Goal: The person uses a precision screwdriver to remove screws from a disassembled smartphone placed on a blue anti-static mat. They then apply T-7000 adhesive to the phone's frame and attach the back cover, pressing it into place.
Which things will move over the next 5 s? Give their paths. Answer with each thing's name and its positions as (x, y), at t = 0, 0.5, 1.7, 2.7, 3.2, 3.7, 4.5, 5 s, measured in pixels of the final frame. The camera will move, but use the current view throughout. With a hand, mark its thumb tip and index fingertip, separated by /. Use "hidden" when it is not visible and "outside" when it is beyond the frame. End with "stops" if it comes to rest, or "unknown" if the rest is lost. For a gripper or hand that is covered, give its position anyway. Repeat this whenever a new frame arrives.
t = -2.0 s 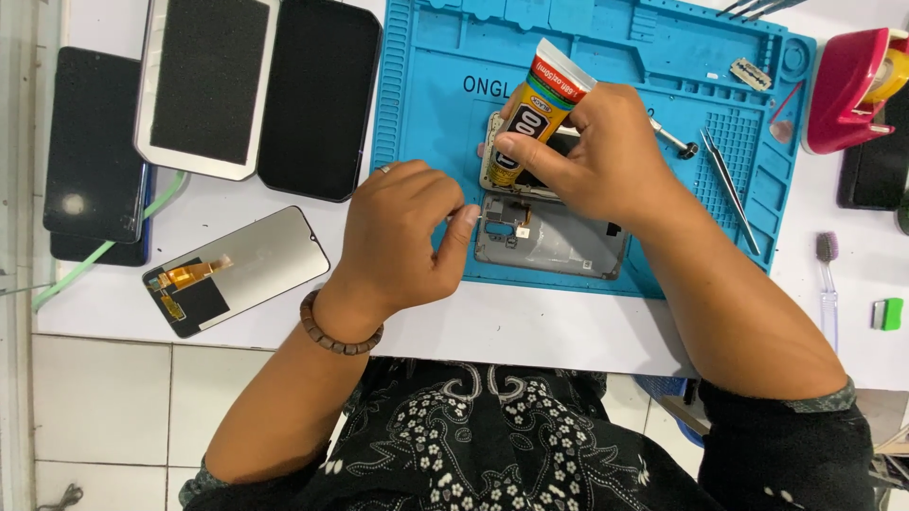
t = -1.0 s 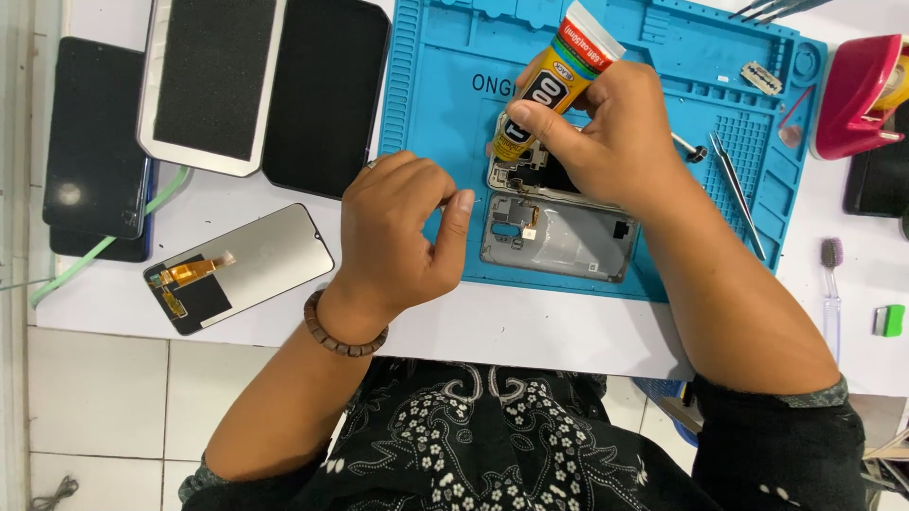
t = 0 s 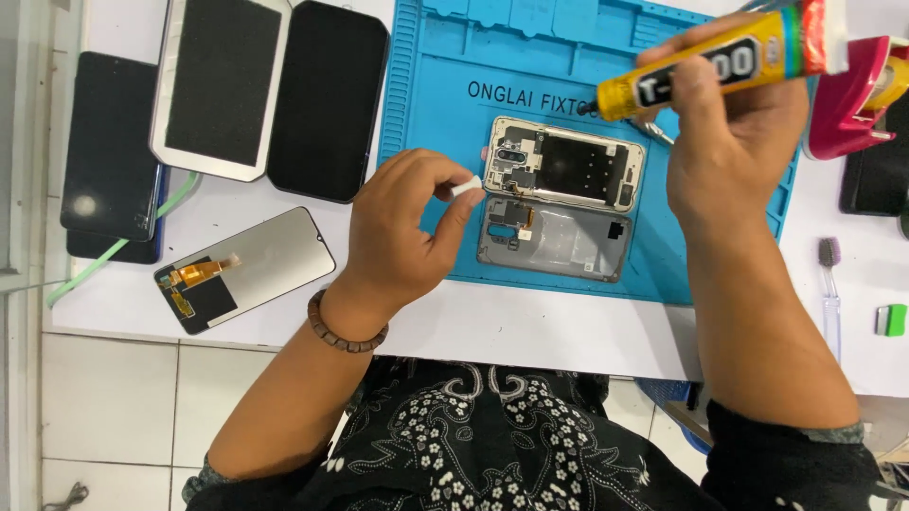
yellow T-7000 glue tube: (717, 65) (675, 216) (674, 259) (488, 105) (417, 81) stops
small white glue cap: (466, 186) (563, 243) (555, 268) hidden hidden (375, 151) stops
pearly phone back cover: (554, 240) (554, 240) (554, 240) (554, 240) (559, 242) (576, 180) (578, 165) (573, 160)
left hand: (474, 189)/(467, 192) (569, 251)/(569, 246) (563, 271)/(546, 281) (466, 171)/(457, 138) (410, 135)/(398, 114) (508, 218)/(551, 152) (527, 202)/(552, 121) (522, 194)/(550, 116)
right hand: (690, 53)/(690, 41) (670, 233)/(658, 202) (621, 281)/(655, 238) (570, 277)/(588, 237) (594, 280)/(597, 282) (659, 178)/(654, 174) (591, 212)/(624, 148) (586, 197)/(578, 156)

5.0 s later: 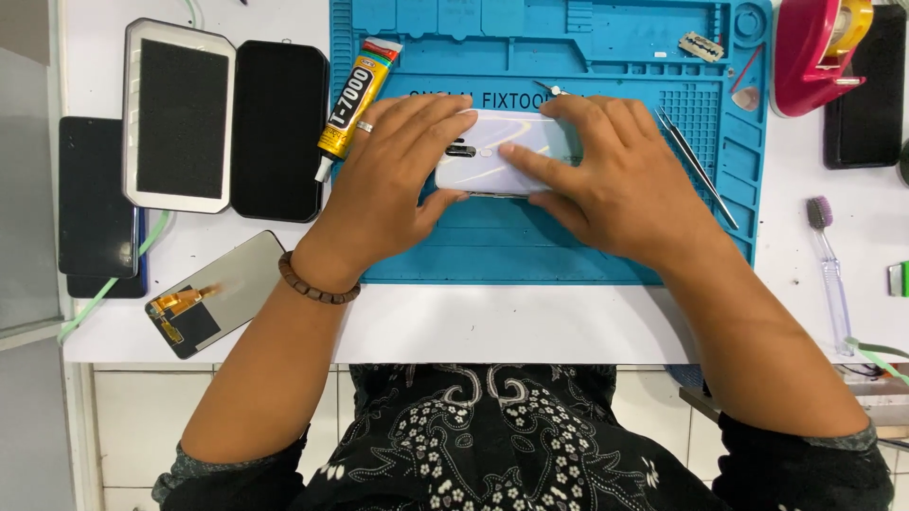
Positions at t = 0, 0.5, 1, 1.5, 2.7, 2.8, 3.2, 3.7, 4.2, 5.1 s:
pearly phone back cover: (514, 153) (514, 153) (507, 151) (505, 146) (508, 144) (509, 145) (510, 145) (514, 158) (521, 173) (542, 159)
smartphone body: (514, 159) (514, 157) (508, 155) (507, 151) (509, 149) (509, 150) (510, 150) (513, 159) (520, 172) (539, 152)
left hand: (468, 193)/(472, 114) (467, 198)/(466, 115) (451, 198)/(456, 127) (448, 188)/(455, 135) (452, 189)/(450, 148) (451, 187)/(450, 147) (451, 188)/(448, 154) (452, 158)/(443, 99) (466, 176)/(469, 148) (471, 191)/(478, 168)
right hand: (526, 188)/(505, 149) (531, 196)/(546, 114) (525, 200)/(527, 141) (525, 198)/(525, 137) (524, 193)/(519, 154) (524, 194)/(517, 154) (518, 193)/(511, 157) (516, 196)/(525, 134) (523, 174)/(541, 154) (567, 164)/(597, 141)

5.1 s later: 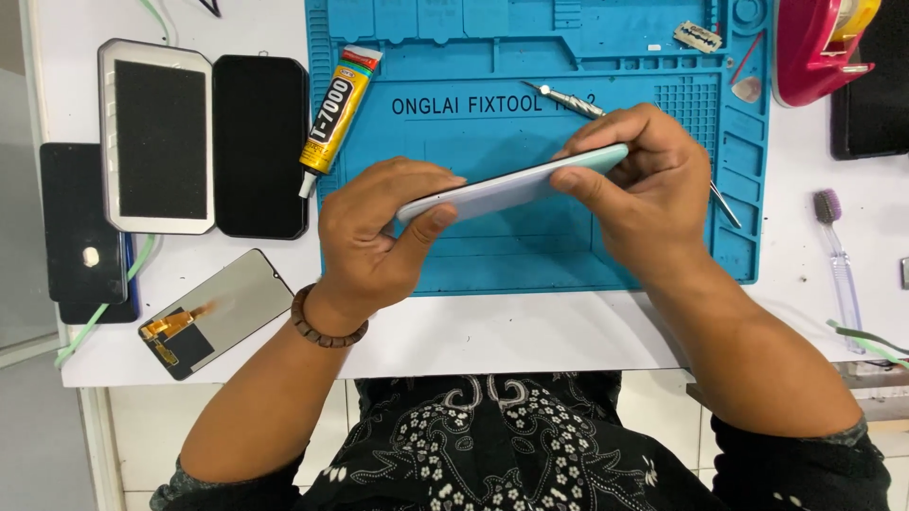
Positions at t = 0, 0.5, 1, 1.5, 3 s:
pearly phone back cover: (511, 190) (502, 195) (510, 201) (516, 190) (566, 238)
smartphone body: (511, 179) (503, 187) (511, 193) (516, 178) (566, 227)
left hand: (450, 212)/(458, 185) (421, 190)/(444, 172) (467, 210)/(455, 195) (433, 203)/(453, 188) (529, 244)/(529, 220)
right hand: (553, 174)/(584, 148) (599, 150)/(580, 144) (524, 192)/(581, 150) (616, 145)/(622, 112) (618, 230)/(556, 210)

